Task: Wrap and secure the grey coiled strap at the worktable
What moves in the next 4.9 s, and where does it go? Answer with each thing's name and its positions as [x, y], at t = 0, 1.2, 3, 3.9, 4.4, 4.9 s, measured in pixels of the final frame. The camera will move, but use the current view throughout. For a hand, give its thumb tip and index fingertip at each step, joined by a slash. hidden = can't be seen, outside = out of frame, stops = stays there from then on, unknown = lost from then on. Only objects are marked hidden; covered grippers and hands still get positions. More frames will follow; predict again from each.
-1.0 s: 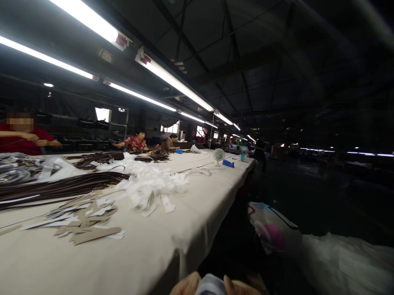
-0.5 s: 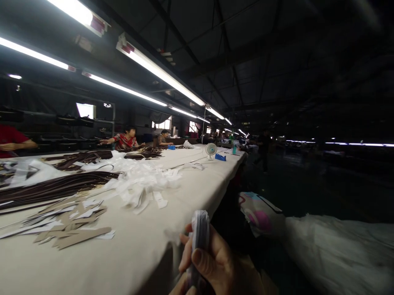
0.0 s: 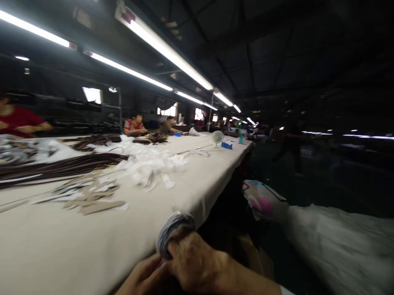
grey coiled strap: [175, 234] [69, 273] [70, 265] [27, 279] [36, 288] [44, 284]
tan and white paper strip: hidden hidden [113, 207] outside hidden hidden
left hand: [172, 262]/[179, 264] outside/[64, 288] [63, 285]/[67, 287] outside outside outside
right hand: [162, 271]/[167, 252] [76, 290]/[63, 288] [106, 204]/[108, 201] [18, 287]/[25, 290] outside outside

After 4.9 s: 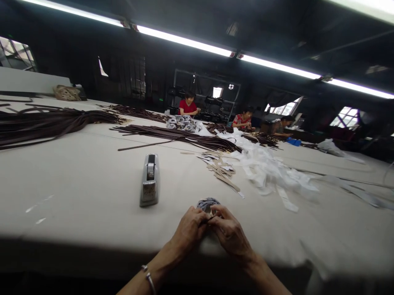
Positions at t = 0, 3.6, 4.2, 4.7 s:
grey coiled strap: [209, 208] [201, 181] [204, 182] [204, 182]
left hand: [205, 227]/[213, 224] [198, 182]/[196, 185] [202, 187]/[199, 185] [202, 187]/[199, 185]
right hand: [213, 222]/[206, 223] [154, 190]/[162, 195] [201, 184]/[207, 192] [204, 186]/[206, 192]

